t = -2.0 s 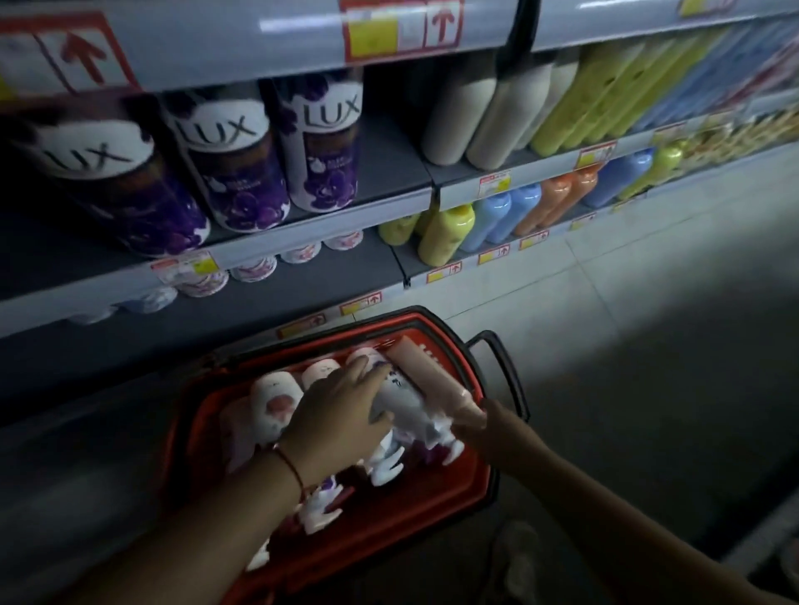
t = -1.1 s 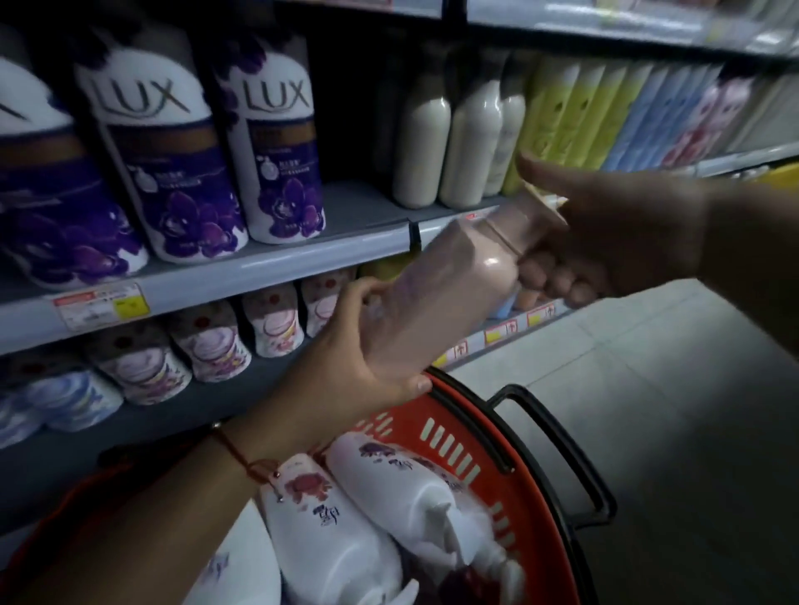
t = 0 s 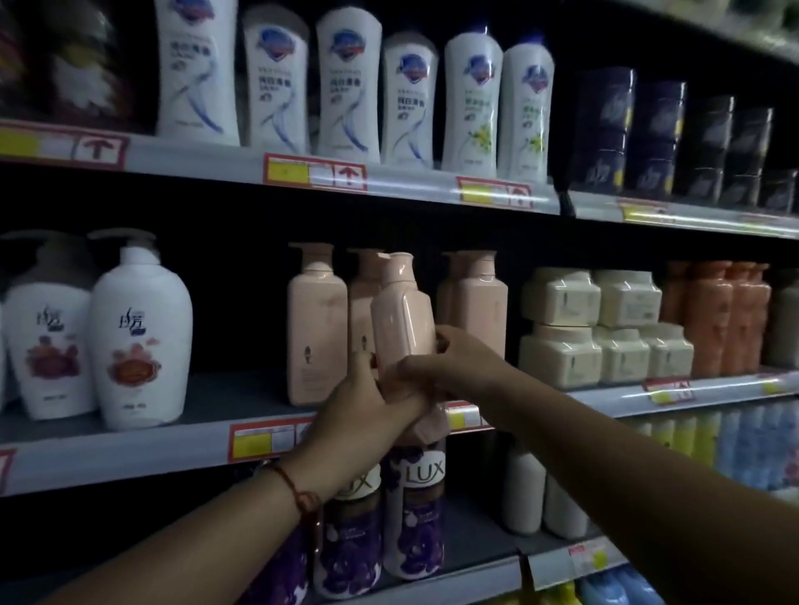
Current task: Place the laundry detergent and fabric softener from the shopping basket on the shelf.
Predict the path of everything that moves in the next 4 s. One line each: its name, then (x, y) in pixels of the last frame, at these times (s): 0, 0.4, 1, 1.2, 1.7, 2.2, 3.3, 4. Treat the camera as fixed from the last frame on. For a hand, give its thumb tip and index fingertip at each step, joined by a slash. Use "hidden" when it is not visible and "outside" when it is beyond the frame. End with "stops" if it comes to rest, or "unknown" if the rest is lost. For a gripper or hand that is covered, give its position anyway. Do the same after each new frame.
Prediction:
peach pump bottle: (406, 343) (414, 306) (409, 311) (409, 313) (414, 337) stops
left hand: (436, 386)/(391, 350) (432, 354)/(396, 323) (416, 354)/(392, 333) (411, 357)/(390, 335) (405, 400)/(396, 348) outside outside outside
right hand: (384, 371)/(404, 345) (401, 343)/(416, 310) (394, 339)/(413, 314) (390, 345)/(424, 311) (433, 413)/(452, 365) outside outside outside/(28, 604)

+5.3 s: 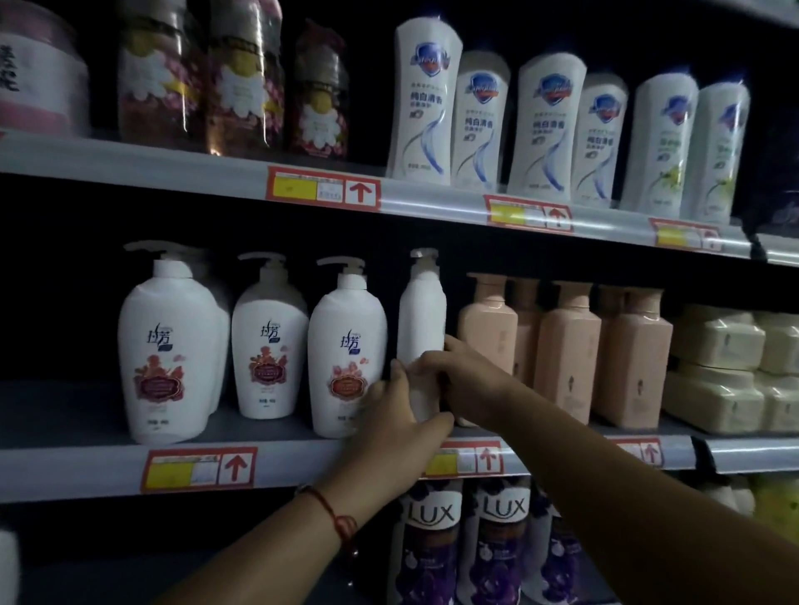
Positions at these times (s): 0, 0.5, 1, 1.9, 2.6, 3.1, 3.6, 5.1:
white pump bottle with orange flower label: (422, 337) (415, 347) (404, 347) (403, 367) stops
white pump bottle with red flower label: outside outside outside outside outside outside (261, 426) (265, 347)
left hand: (453, 404)/(402, 348) (448, 422)/(427, 381) (432, 400)/(405, 386) outside outside outside (268, 504)/(214, 455) (273, 405)/(240, 359)
right hand: (411, 369)/(406, 349) (413, 386)/(411, 372) (409, 379)/(397, 376) outside outside outside (195, 404)/(295, 361) (224, 357)/(285, 323)

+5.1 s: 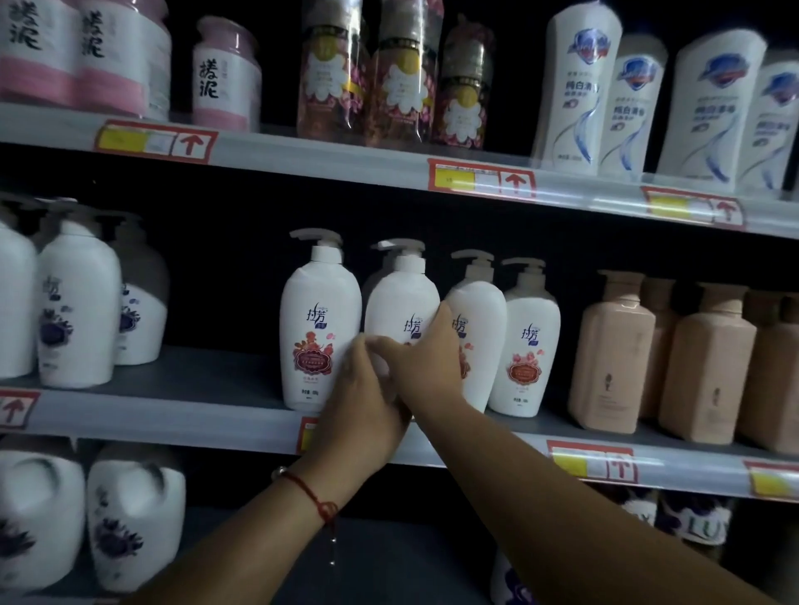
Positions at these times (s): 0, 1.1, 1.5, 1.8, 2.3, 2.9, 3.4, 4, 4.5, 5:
white pump bottle with purple flower label: outside outside outside outside outside outside (181, 307) (202, 306) (190, 317) (190, 317)
left hand: (409, 385)/(377, 340) outside outside outside outside outside (179, 328)/(143, 324) (176, 339)/(166, 337) outside outside
right hand: (368, 336)/(416, 310) outside outside outside outside outside (144, 272)/(163, 305) (157, 315)/(213, 307) outside outside

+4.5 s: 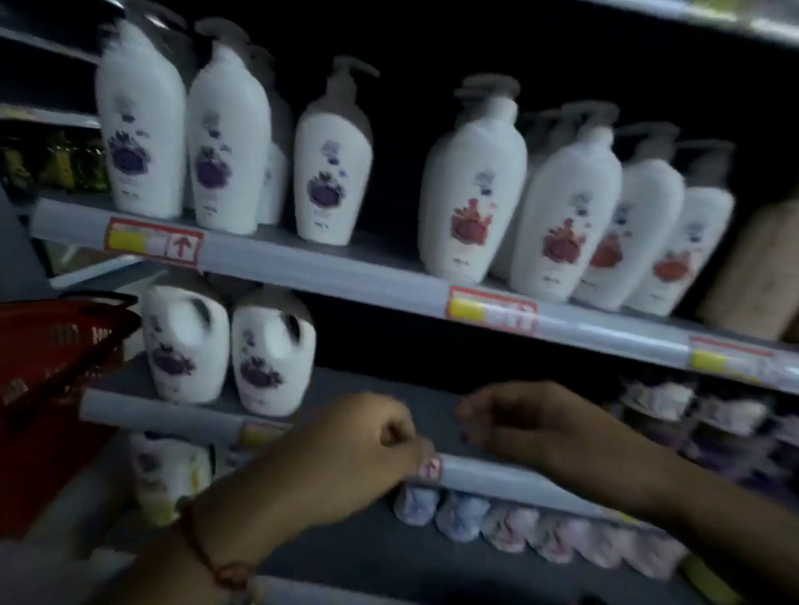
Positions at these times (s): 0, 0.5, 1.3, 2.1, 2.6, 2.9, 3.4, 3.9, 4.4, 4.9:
white handled jug with purple flower label: outside outside outside outside outside (544, 562) (449, 588) (383, 440) (355, 344) (355, 335)
left hand: (433, 435)/(405, 451) outside outside outside unknown
right hand: (464, 442)/(455, 433) outside outside outside unknown

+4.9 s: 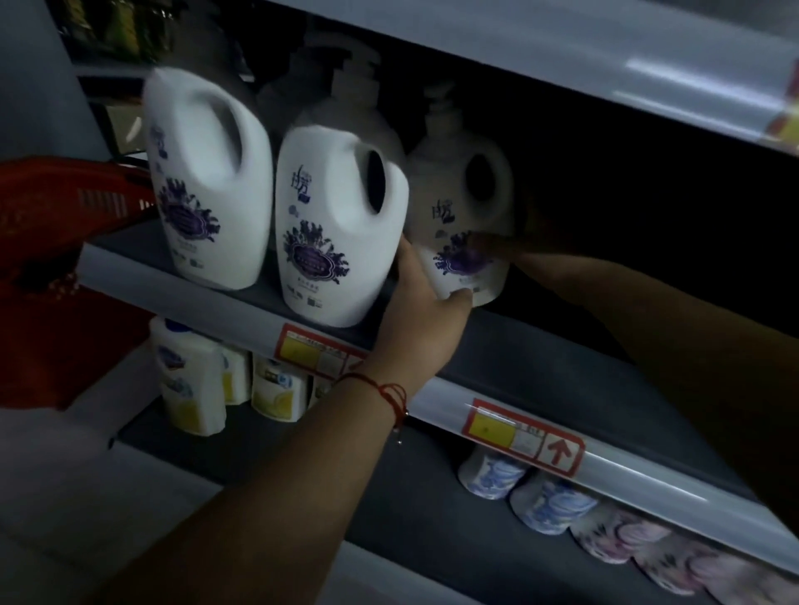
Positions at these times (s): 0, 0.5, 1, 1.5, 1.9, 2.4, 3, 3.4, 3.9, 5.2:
white handled jug with purple flower label: (457, 225) (460, 225) (455, 226) (435, 231) stops
white handled jug with red flower label: outside outside outside outside outside outside hidden outside outside (608, 301)
left hand: (462, 291)/(402, 216) (460, 287)/(430, 233) (487, 296)/(468, 243) outside outside outside outside unknown
right hand: (465, 241)/(494, 180) (463, 247)/(490, 220) (523, 271)/(531, 251) outside outside outside unknown

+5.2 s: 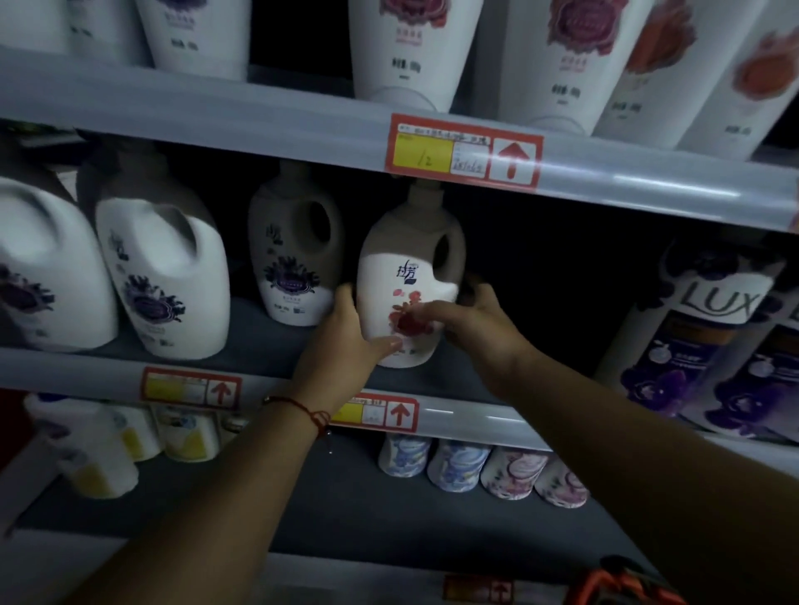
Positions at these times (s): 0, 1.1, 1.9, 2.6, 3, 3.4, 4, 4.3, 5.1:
white handled jug with red flower label: outside outside outside outside outside outside (684, 600) (574, 482) (523, 289)
left hand: (402, 338)/(368, 295) outside outside outside (663, 545)/(702, 604) (666, 543)/(669, 537) outside/(581, 541) (586, 536)/(522, 467) (543, 327)/(480, 285)
right hand: (412, 312)/(440, 286) outside outside outside outside outside (720, 565)/(651, 528) (590, 457)/(568, 436) (539, 251)/(523, 265)

